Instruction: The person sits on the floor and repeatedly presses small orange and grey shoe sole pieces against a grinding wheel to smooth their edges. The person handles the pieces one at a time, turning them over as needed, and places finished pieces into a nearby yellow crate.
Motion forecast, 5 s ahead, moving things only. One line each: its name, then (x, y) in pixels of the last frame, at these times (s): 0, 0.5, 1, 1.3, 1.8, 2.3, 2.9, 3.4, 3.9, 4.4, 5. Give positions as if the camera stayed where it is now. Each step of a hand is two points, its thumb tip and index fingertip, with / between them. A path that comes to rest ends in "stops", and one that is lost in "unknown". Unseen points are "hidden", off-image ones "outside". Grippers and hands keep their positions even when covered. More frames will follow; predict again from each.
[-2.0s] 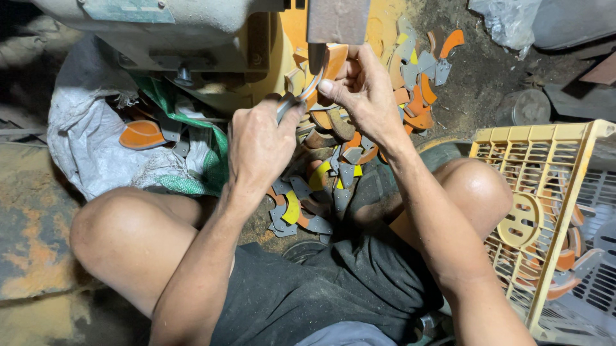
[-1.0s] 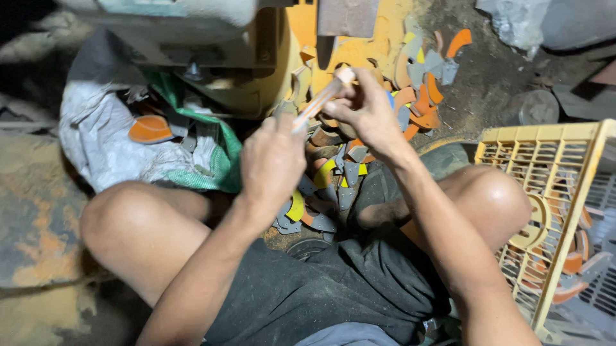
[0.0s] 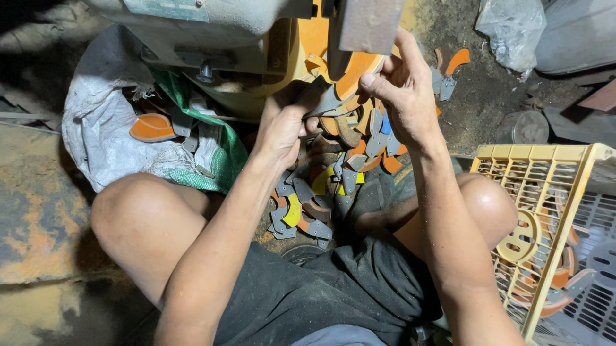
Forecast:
curved orange piece with grey end: (343, 88) (340, 91) (337, 92) (333, 95) (331, 97) (325, 102) (337, 103) (341, 88) (335, 95) (329, 101) (312, 115)
left hand: (319, 91)/(319, 95) (315, 89)/(318, 91) (307, 88)/(311, 91) (304, 87)/(305, 95) (297, 90)/(298, 98) (293, 95)/(295, 99) (307, 102)/(303, 91) (313, 84)/(311, 92) (301, 88)/(300, 95) (295, 92)/(296, 97) (284, 111)/(276, 94)
right hand: (363, 79)/(376, 26) (355, 80)/(372, 36) (349, 86)/(372, 50) (343, 92)/(369, 51) (338, 100)/(364, 57) (332, 108)/(360, 67) (351, 106)/(368, 59) (353, 83)/(372, 38) (339, 93)/(364, 62) (331, 105)/(358, 72) (330, 121)/(333, 96)

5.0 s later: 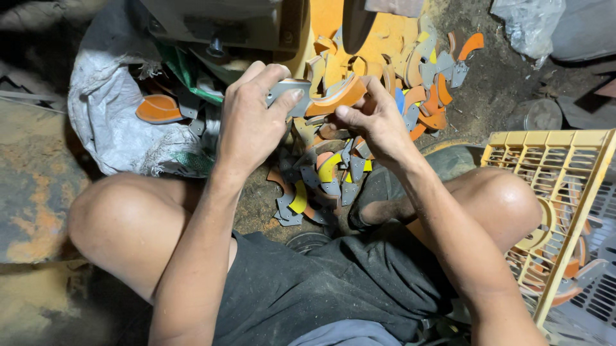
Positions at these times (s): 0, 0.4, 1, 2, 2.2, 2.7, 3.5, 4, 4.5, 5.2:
curved orange piece with grey end: (322, 102) (341, 88) (336, 89) (325, 104) (312, 106) (122, 97) hidden hidden hidden hidden
curved brown piece with grey end: hidden hidden hidden hidden hidden hidden (314, 157) (370, 103) (393, 92) (397, 79)
left hand: (295, 96)/(287, 78) (308, 80)/(310, 76) (301, 81)/(301, 87) (294, 92)/(291, 81) (287, 94)/(272, 77) (120, 98)/(98, 71) (307, 189)/(308, 182) (353, 151)/(353, 133) (399, 126)/(405, 122) (401, 96)/(407, 102)
right hand: (341, 108)/(344, 84) (363, 77)/(370, 49) (352, 85)/(360, 57) (347, 105)/(351, 84) (340, 111)/(337, 96) (322, 156)/(326, 140) (360, 138)/(366, 125) (380, 77)/(372, 75) (390, 61)/(381, 49) (375, 32)/(367, 28)

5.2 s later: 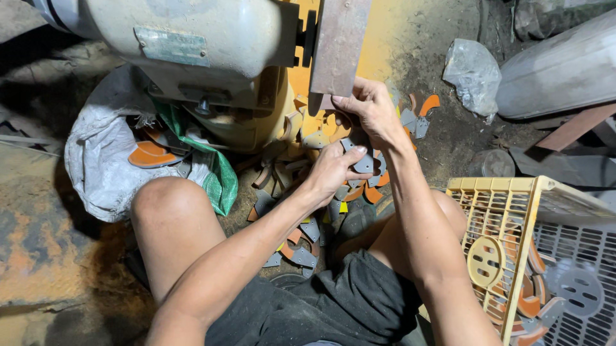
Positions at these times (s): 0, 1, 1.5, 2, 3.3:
curved brown piece with grey end: (356, 133) (353, 130) (336, 132) stops
left hand: (361, 145)/(368, 150) (343, 171)/(333, 145) (355, 152)/(347, 135) (366, 155)/(359, 150) (351, 169)/(342, 185)
right hand: (335, 97)/(329, 94) (357, 109)/(361, 109) (337, 125)/(332, 103) (345, 116)/(335, 103) (339, 121)/(337, 98)

